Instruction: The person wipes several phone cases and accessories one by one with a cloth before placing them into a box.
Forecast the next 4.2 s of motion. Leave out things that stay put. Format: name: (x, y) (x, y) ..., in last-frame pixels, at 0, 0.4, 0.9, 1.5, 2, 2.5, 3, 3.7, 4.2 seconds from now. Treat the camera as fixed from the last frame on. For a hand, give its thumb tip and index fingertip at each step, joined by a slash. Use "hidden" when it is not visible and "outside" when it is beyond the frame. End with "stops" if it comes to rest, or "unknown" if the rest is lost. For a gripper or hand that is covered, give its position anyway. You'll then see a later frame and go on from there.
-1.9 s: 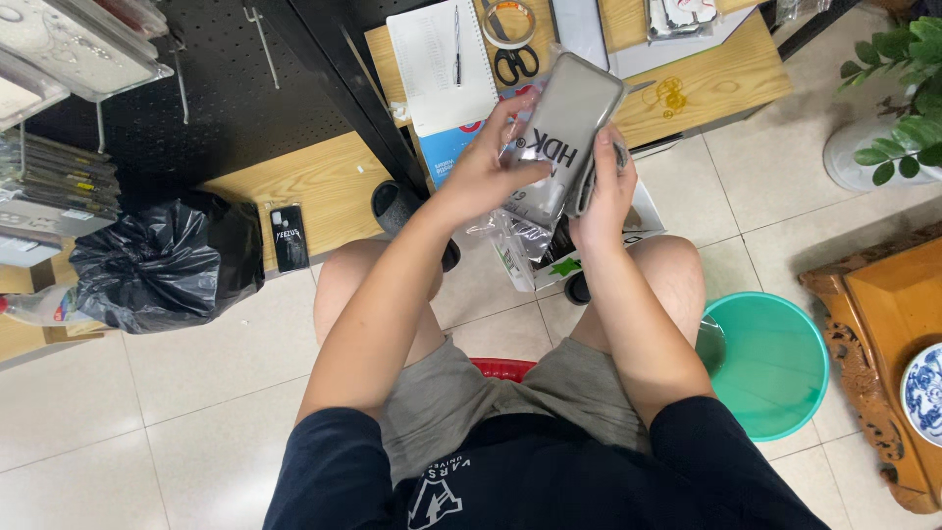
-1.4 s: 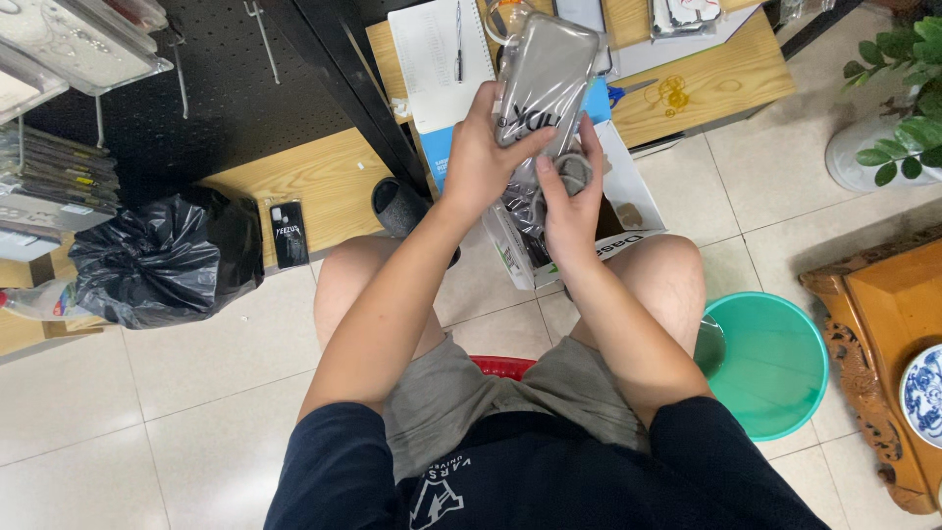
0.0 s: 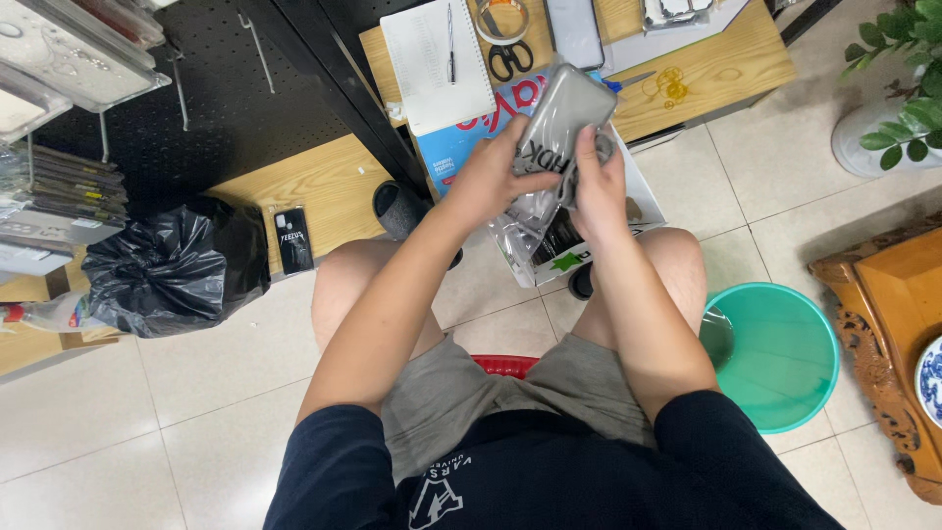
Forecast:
clear HDK phone case in plastic sleeve: (558, 141) (558, 156) (532, 153) (532, 176) (559, 159) (528, 144) (542, 164) (550, 167) (601, 171)
gray cleaning cloth: (587, 162) (622, 145) (557, 173) (540, 198) (587, 161) (590, 154) (576, 168) (563, 189) (637, 130)
left hand: (561, 180)/(540, 139) (556, 150)/(530, 108) (519, 110)/(573, 126) (547, 141)/(572, 102) (578, 172)/(575, 110) (528, 168)/(533, 108) (542, 183)/(557, 132) (534, 171)/(595, 128) (592, 195)/(612, 146)
right hand: (591, 129)/(581, 118) (621, 119)/(644, 83) (578, 190)/(588, 118) (538, 206)/(545, 138) (580, 140)/(576, 94) (574, 131)/(578, 117) (558, 140)/(554, 148) (554, 168)/(538, 126) (654, 113)/(641, 74)

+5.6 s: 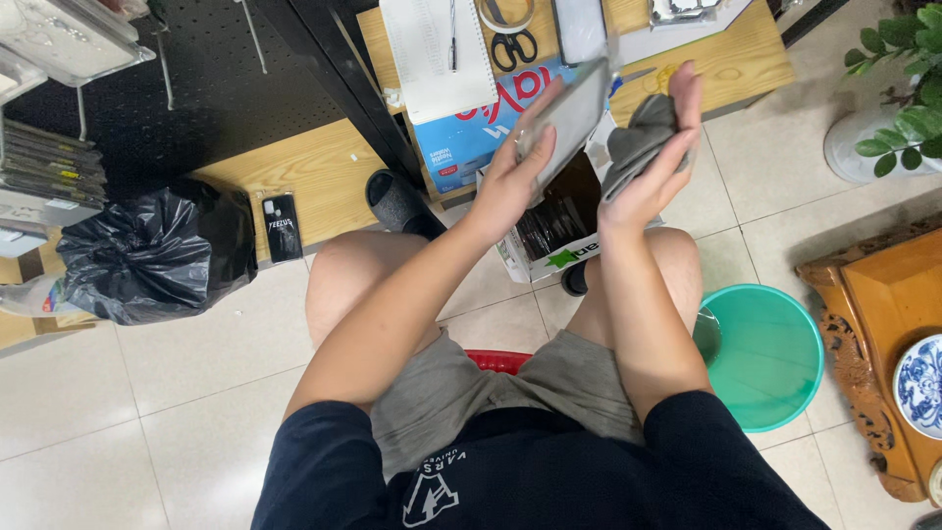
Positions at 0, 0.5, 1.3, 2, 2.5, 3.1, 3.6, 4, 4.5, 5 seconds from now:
clear HDK phone case in plastic sleeve: (565, 124) (573, 153) (552, 156) (579, 137) (578, 157) (581, 110) (574, 161) (576, 143) (569, 148) (587, 152)
gray cleaning cloth: (640, 146) (602, 152) (564, 178) (615, 145) (603, 157) (562, 187) (598, 166) (637, 144) (576, 180) (632, 155)
left hand: (553, 131)/(559, 82) (579, 172)/(590, 116) (547, 154)/(574, 114) (580, 175)/(582, 112) (579, 174)/(596, 131) (545, 138)/(564, 96) (538, 147)/(586, 125) (531, 135)/(566, 104) (563, 165)/(577, 123) (548, 141)/(580, 118)
right hand: (692, 137)/(697, 83) (607, 149)/(623, 87) (561, 154)/(559, 99) (657, 135)/(665, 77) (609, 144)/(617, 86) (554, 170)/(544, 118) (617, 153)/(631, 89) (684, 130)/(694, 74) (575, 171)/(582, 110) (672, 131)/(693, 74)

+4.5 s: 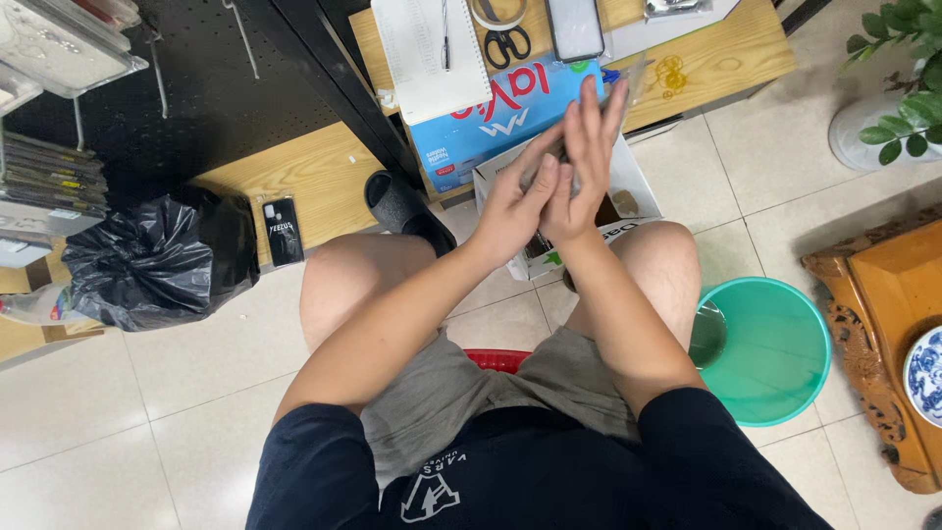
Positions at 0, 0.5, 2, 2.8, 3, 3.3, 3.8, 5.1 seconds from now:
clear HDK phone case in plastic sleeve: (561, 144) (580, 147) (536, 158) (575, 134) (574, 133) (578, 150) (584, 138) (581, 99)
gray cleaning cloth: (568, 177) (625, 149) (542, 187) (609, 145) (540, 198) (587, 177) (636, 134) (589, 147)
left hand: (555, 162)/(569, 118) (538, 138)/(572, 113) (511, 148)/(568, 120) (560, 154)/(571, 103) (514, 137)/(566, 106) (567, 169)/(585, 125) (540, 145)/(577, 105) (540, 153)/(562, 106)
right hand: (567, 167)/(572, 106) (665, 124)/(686, 65) (544, 161)/(540, 108) (644, 125)/(652, 59) (533, 186)/(525, 124) (584, 162)/(589, 97) (686, 111)/(692, 61) (598, 104)/(596, 108)

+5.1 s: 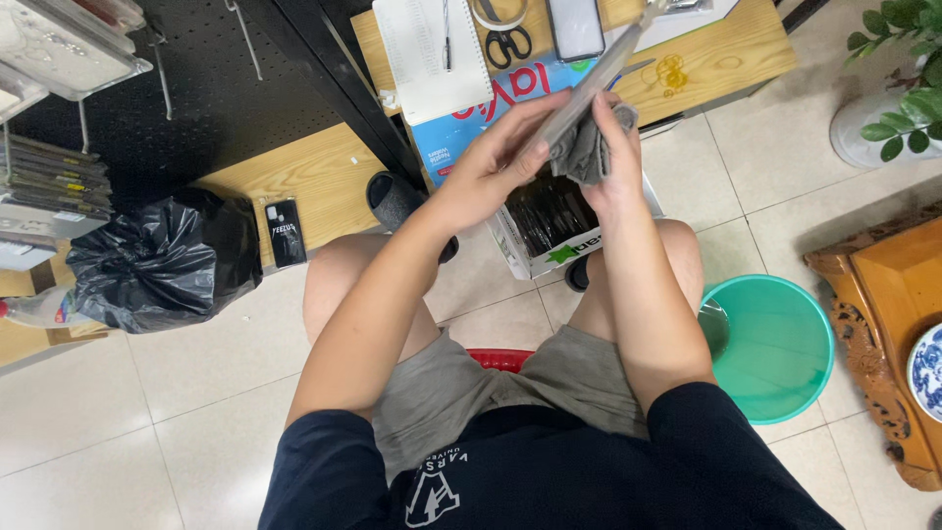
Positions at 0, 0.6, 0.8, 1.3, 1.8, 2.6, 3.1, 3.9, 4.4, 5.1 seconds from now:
clear HDK phone case in plastic sleeve: (584, 96) (506, 169) (519, 176) (585, 171) (542, 184) (524, 171) (517, 193) (514, 202) (558, 218) (483, 177)
gray cleaning cloth: (592, 144) (580, 151) (550, 179) (619, 151) (567, 180) (581, 158) (532, 199) (605, 150) (601, 147) (564, 164)
left hand: (544, 149)/(565, 102) (513, 137)/(509, 51) (559, 163)/(572, 126) (549, 209)/(599, 146) (557, 181)/(558, 118) (543, 133)/(509, 72) (532, 126)/(547, 86) (542, 110)/(543, 69) (590, 178)/(587, 139) (484, 86)/(497, 57)
right hand: (600, 101)/(599, 106) (575, 116)/(567, 117) (538, 173)/(530, 121) (626, 121)/(595, 112) (566, 157)/(556, 113) (591, 117)/(566, 103) (529, 190)/(531, 126) (649, 118)/(631, 84) (619, 118)/(603, 83) (604, 124)/(574, 103)

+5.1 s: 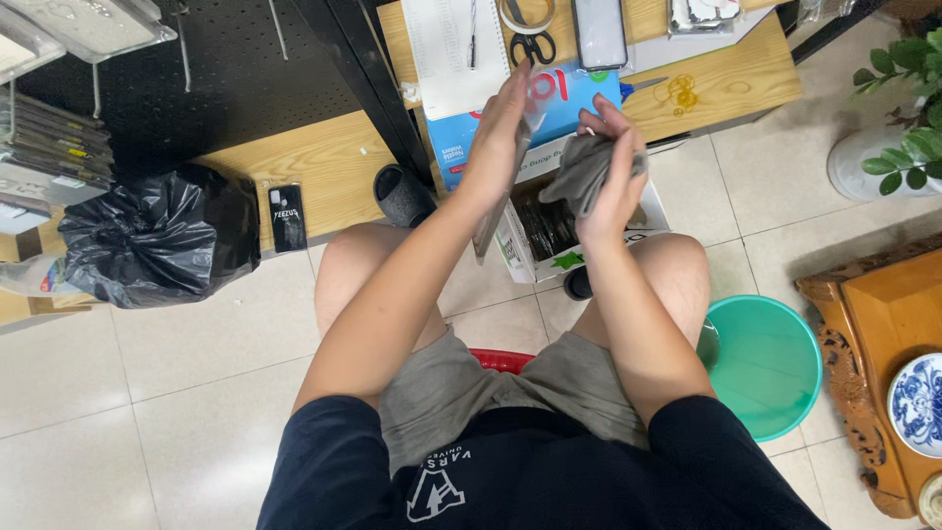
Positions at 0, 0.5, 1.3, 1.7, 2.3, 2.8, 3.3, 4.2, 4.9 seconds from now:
clear HDK phone case in plastic sleeve: (503, 177) (581, 229) (480, 127) (511, 111) (555, 181) (541, 183) (531, 158) (527, 182) (551, 95)
gray cleaning cloth: (586, 171) (637, 155) (551, 190) (570, 178) (615, 156) (583, 155) (548, 193) (574, 171) (561, 171)
left hand: (515, 87)/(527, 59) (624, 195)/(623, 146) (375, 54)/outside (508, 75)/(511, 66) (592, 149)/(590, 138) (569, 136)/(561, 132) (542, 107)/(541, 110) (561, 124)/(544, 128) (553, 108)/(484, 56)
right hand: (630, 134)/(601, 111) (675, 134)/(678, 87) (530, 165)/(532, 155) (558, 144)/(564, 135) (641, 123)/(620, 96) (575, 142)/(574, 110) (538, 166)/(537, 146) (559, 146)/(551, 130) (541, 156)/(543, 159)

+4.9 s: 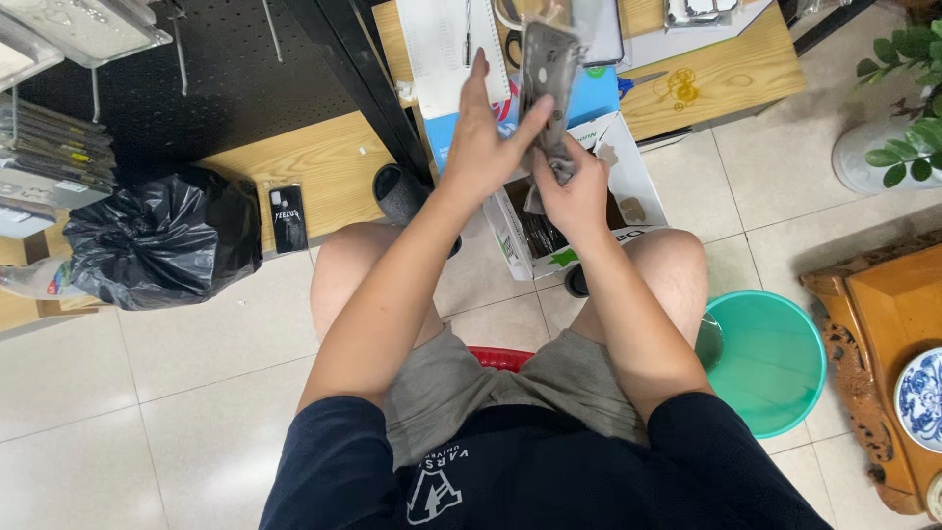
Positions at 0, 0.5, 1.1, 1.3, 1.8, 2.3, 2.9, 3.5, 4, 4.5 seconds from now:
clear HDK phone case in plastic sleeve: (546, 91) (551, 162) (565, 148) (586, 175) (513, 109) (551, 114) (528, 117) (613, 155) (557, 166) (553, 148)
gray cleaning cloth: (558, 168) (616, 143) (577, 162) (613, 143) (535, 168) (588, 155) (552, 175) (633, 165) (589, 169) (687, 132)
left hand: (546, 105)/(479, 53) (561, 132)/(568, 141) (577, 95)/(589, 105) (585, 150)/(616, 130) (505, 86)/(523, 59) (563, 119)/(571, 72) (511, 121)/(563, 93) (590, 164)/(611, 110) (542, 116)/(600, 116) (472, 102)/(542, 108)
right hand: (537, 153)/(540, 156) (638, 117)/(634, 87) (591, 167)/(600, 111) (630, 147)/(655, 88) (546, 152)/(545, 110) (615, 141)/(605, 92) (566, 157)/(576, 109) (643, 154)/(656, 103) (617, 179)/(616, 107) (755, 132)/(754, 78)

